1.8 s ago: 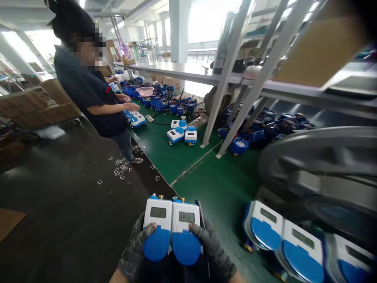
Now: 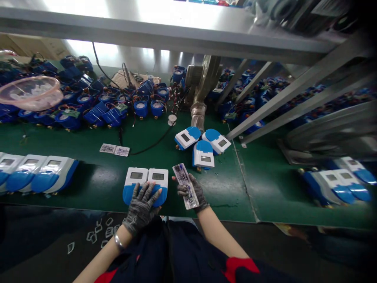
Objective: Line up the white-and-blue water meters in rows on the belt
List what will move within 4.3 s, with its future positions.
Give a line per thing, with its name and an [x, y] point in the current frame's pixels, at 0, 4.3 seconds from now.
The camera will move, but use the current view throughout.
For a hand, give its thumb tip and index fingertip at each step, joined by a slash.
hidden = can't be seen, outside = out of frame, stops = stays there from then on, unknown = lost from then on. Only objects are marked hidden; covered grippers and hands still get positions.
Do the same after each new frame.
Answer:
blue-and-white printed cards: [186, 186] [138, 160]
left hand: [160, 206]/[161, 190] [145, 196]/[133, 180]
right hand: [187, 173]/[177, 174] [144, 161]/[148, 161]

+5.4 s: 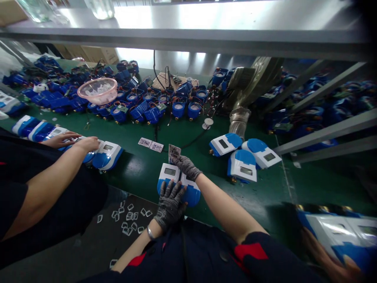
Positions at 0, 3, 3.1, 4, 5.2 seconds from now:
blue-and-white printed cards: [174, 154] [180, 176] [215, 207] outside outside
white-and-blue water meter: hidden [356, 245] [356, 245] [369, 255] outside
left hand: [184, 202]/[186, 188] [190, 181]/[186, 176] [222, 200]/[212, 192] outside/[333, 236] outside/[335, 233]
right hand: [175, 158]/[170, 156] [182, 184]/[178, 182] [226, 206]/[216, 205] outside outside

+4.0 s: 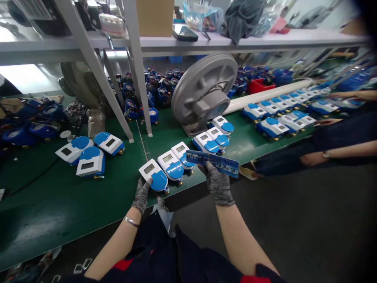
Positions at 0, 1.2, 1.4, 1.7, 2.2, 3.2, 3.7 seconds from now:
blue-and-white printed cards: [213, 163] [166, 140] [165, 149] [167, 149] [180, 141] [188, 149] [193, 154]
white-and-blue water meter: [153, 175] [156, 174] [157, 176] [157, 176] [158, 175] [158, 174] [160, 170]
left hand: [151, 178]/[145, 175] [152, 174]/[145, 172] [153, 176]/[145, 174] [154, 175]/[146, 174] [157, 172]/[147, 173] [161, 175]/[150, 177] [162, 168]/[153, 169]
right hand: [201, 156]/[200, 151] [164, 144]/[160, 144] [168, 151]/[166, 148] [167, 153]/[164, 154] [179, 144]/[176, 146] unknown

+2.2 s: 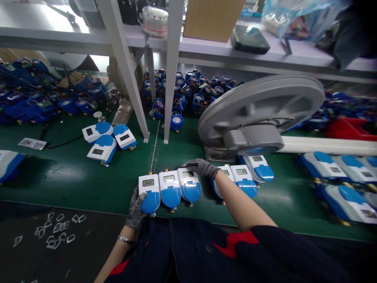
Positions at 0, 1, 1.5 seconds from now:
blue-and-white printed cards: [190, 165] [195, 181] [197, 190]
left hand: [148, 192]/[142, 184] [152, 195]/[143, 188] [157, 188]/[149, 182]

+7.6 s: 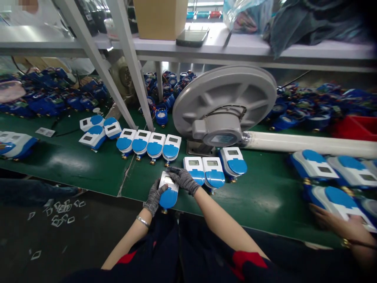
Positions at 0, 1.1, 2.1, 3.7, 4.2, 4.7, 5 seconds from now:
blue-and-white printed cards: [171, 171] [171, 169] [321, 191] [292, 172] [293, 155] [295, 140] [279, 145]
white-and-blue water meter: [168, 191] [169, 190] [169, 184] hidden [176, 181] stops
right hand: [171, 175]/[168, 171] [172, 173]/[169, 172] [317, 184]/[306, 174] [296, 187]/[288, 184] unknown

